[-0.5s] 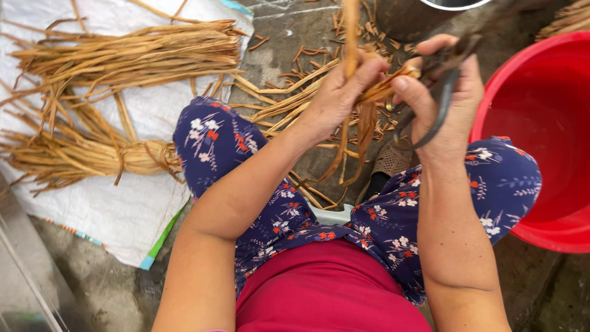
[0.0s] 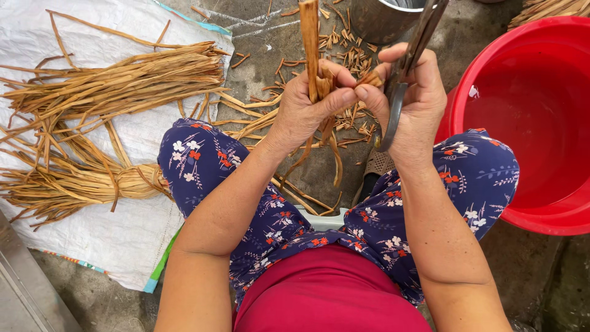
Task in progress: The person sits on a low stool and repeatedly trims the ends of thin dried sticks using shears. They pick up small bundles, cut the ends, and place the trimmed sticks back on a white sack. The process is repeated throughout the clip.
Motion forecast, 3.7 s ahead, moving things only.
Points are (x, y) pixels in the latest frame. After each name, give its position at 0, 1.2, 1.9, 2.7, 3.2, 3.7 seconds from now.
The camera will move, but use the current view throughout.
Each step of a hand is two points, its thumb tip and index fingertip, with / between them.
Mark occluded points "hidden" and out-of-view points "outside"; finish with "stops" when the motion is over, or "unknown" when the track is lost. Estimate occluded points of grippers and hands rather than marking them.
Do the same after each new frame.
black metal shears: (403, 72) (349, 88) (348, 96) (400, 66) (434, 59) (399, 69)
small bunch of dried sticks: (321, 88) (310, 76) (312, 79) (354, 92) (344, 100) (335, 103)
left hand: (349, 94)/(348, 84) (317, 56)/(323, 52) (320, 59)/(324, 57) (371, 101)/(360, 63) (351, 112)/(364, 86) (351, 94)/(354, 87)
right hand: (353, 87)/(385, 61) (316, 120)/(350, 67) (319, 111)/(337, 72) (360, 77)/(388, 55) (393, 71)/(405, 41) (362, 82)/(384, 49)

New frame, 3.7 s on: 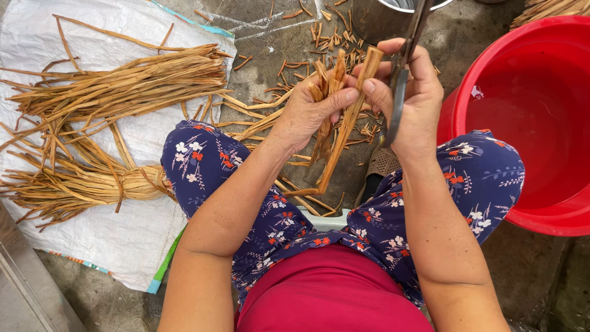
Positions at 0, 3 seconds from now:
black metal shears: (401, 69) (452, 149)
left hand: (353, 94)/(356, 87) (239, 79)/(233, 62)
right hand: (364, 82)/(386, 49) (448, 134)/(457, 128)

